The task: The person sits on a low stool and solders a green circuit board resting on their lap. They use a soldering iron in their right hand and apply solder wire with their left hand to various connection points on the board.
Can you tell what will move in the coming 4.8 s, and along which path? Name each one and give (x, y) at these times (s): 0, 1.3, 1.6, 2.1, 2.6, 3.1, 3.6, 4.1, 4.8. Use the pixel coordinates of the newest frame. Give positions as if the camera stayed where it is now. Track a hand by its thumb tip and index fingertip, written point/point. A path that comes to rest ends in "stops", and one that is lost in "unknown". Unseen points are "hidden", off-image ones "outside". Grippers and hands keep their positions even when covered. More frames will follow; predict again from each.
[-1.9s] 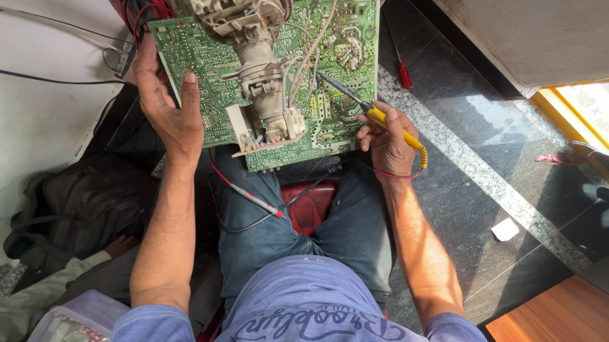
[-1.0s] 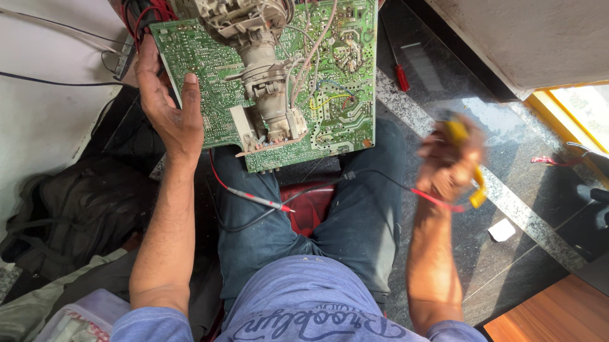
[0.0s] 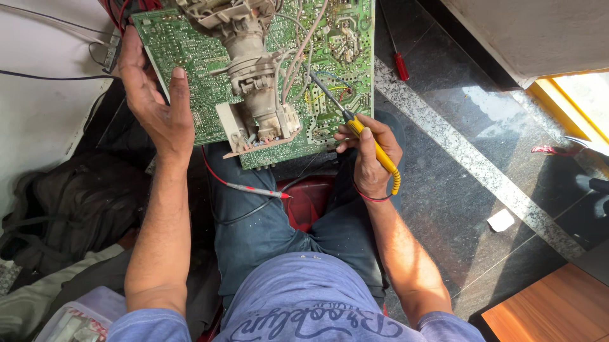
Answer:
yellow soldering iron: (358, 127) (354, 124) (354, 125) (359, 121) (360, 119) (362, 117) stops
right hand: (367, 132)/(360, 116) (366, 126)/(355, 113) (366, 125)/(355, 113) (372, 123)/(361, 110) (377, 117)/(360, 108) (378, 115)/(361, 107) stops

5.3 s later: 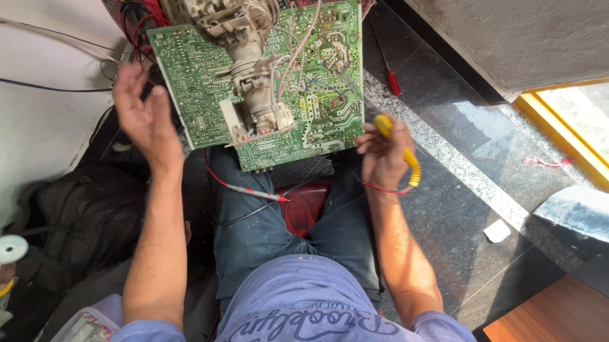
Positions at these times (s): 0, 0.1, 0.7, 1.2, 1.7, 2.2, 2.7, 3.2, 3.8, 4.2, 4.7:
yellow soldering iron: (385, 126) (415, 127) (481, 154) (499, 192) (509, 204) (346, 293) (366, 208) (433, 54) outside outside (524, 173)
white wire spool with blue label: (10, 250) (10, 250) (10, 250) (10, 250) (60, 309) (201, 187) (274, 167) (257, 166) (200, 157) (161, 196) (107, 261)
white wire spool with blue label: hidden hidden (53, 279) (53, 279) (119, 255) (251, 182) (333, 178) (397, 40) hidden hidden hidden
left hand: (161, 89)/(131, 67) (139, 115)/(118, 95) (120, 226)/(126, 206) outside/(31, 299) (35, 322)/(48, 293) (172, 209)/(211, 173) (257, 180)/(290, 162) (260, 175)/(272, 173) (178, 151)/(194, 133) (122, 181)/(152, 174) (27, 305)/(71, 260)
right hand: (402, 123)/(383, 114) (433, 130)/(414, 118) (484, 134)/(497, 116) (511, 168)/(513, 145) (507, 184)/(521, 162) (331, 275)/(340, 253) (331, 199)/(345, 206) (400, 27)/(430, 10) outside outside (540, 137)/(505, 100)

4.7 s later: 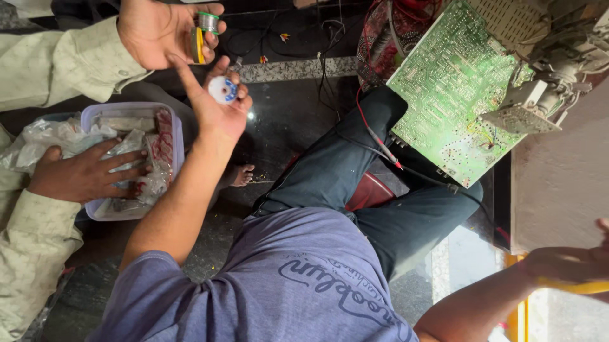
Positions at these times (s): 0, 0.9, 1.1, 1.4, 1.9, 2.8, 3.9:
yellow soldering iron: (590, 287) (509, 233) (527, 253) (583, 204) (561, 201) (543, 256) (534, 266)
white wire spool with blue label: (223, 90) (417, 205) (443, 203) (473, 169) (487, 139) (486, 203) hidden
round yellow flux tin: (197, 46) (450, 199) (496, 216) (575, 174) (548, 168) (494, 244) (486, 258)
left hand: (174, 61)/(227, 64) (450, 196)/(439, 211) (476, 197)/(466, 210) (482, 167)/(481, 171) (508, 145)/(507, 137) (503, 219)/(510, 219) (528, 244)/(530, 244)
right hand: outside (457, 213)/(486, 223) (503, 227)/(523, 237) (585, 175)/(597, 187) (559, 177)/(571, 186) (522, 234)/(536, 242) (517, 251)/(520, 246)

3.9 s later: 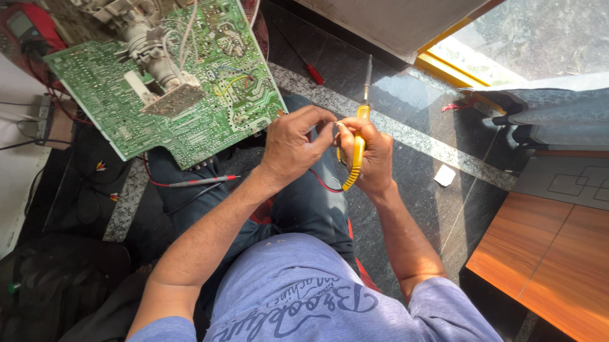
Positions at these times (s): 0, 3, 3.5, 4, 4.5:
yellow soldering iron: (362, 123) (390, 138) (381, 120) (369, 119) (375, 119)
white wire spool with blue label: hidden hidden (320, 124) (330, 124) (334, 121)
round yellow flux tin: (342, 152) (370, 145) (358, 140) (351, 153) (354, 147)
right hand: (342, 130)/(340, 124) (378, 126)/(381, 124) (365, 110)/(361, 105) (347, 128)/(346, 116) (354, 121)/(354, 119)

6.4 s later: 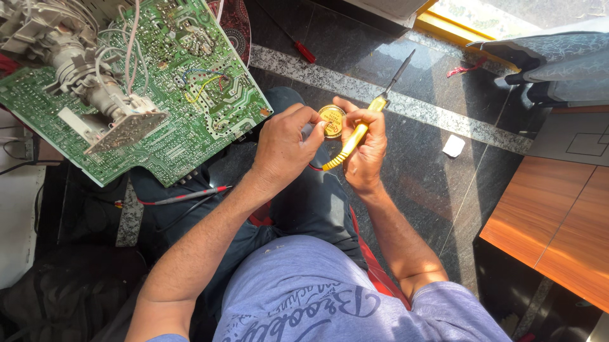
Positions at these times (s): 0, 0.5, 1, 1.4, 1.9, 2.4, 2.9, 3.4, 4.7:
yellow soldering iron: (371, 112) (370, 113) (367, 113) (369, 114) (370, 115) (361, 117) (371, 105) outside (298, 69)
white wire spool with blue label: (308, 131) hidden hidden hidden hidden hidden (272, 124) (238, 109) (261, 109)
round yellow flux tin: (331, 121) (330, 118) (328, 118) (329, 119) (325, 121) (322, 125) (328, 113) outside outside
left hand: (323, 125)/(317, 126) (317, 125)/(312, 117) (322, 122)/(315, 120) (321, 124)/(316, 120) (314, 137)/(316, 132) (313, 136)/(308, 133) (289, 112)/(284, 111) (245, 91)/(248, 93) (271, 91)/(274, 99)
right hand: (343, 121)/(350, 117) (339, 125)/(348, 114) (325, 135)/(340, 122) (326, 136)/(342, 123) (326, 138)/(343, 125) (321, 142)/(337, 128) (332, 128)/(349, 113) (256, 8)/outside (289, 84)/(287, 85)

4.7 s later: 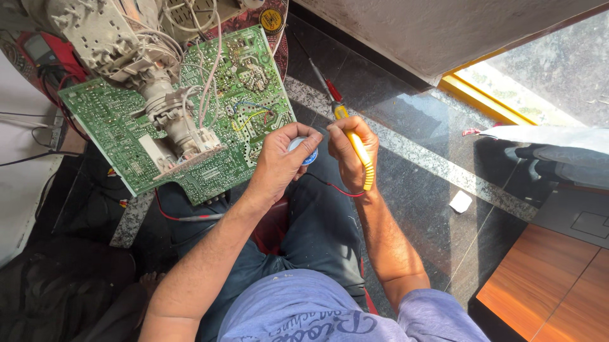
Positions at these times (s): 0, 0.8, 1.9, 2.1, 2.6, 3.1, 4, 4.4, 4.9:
yellow soldering iron: (344, 120) (348, 140) (348, 142) (332, 152) (296, 138) (287, 138) (293, 123) stops
white wire spool with blue label: (304, 150) (306, 149) (239, 151) hidden hidden hidden hidden hidden hidden
left hand: (317, 136)/(317, 142) (314, 135)/(312, 134) (254, 136)/(248, 136) (226, 122)/(217, 124) (200, 130)/(209, 114) (156, 125)/(202, 118) (171, 121)/(200, 106) (168, 117)/(200, 95) (163, 126)/(203, 102)
right hand: (334, 132)/(331, 131) (335, 135)/(328, 131) (341, 147)/(338, 123) (339, 169)/(332, 133) (298, 141)/(294, 129) (286, 139)/(282, 127) (299, 118)/(290, 114) (299, 117)/(290, 114) (295, 126)/(291, 117)

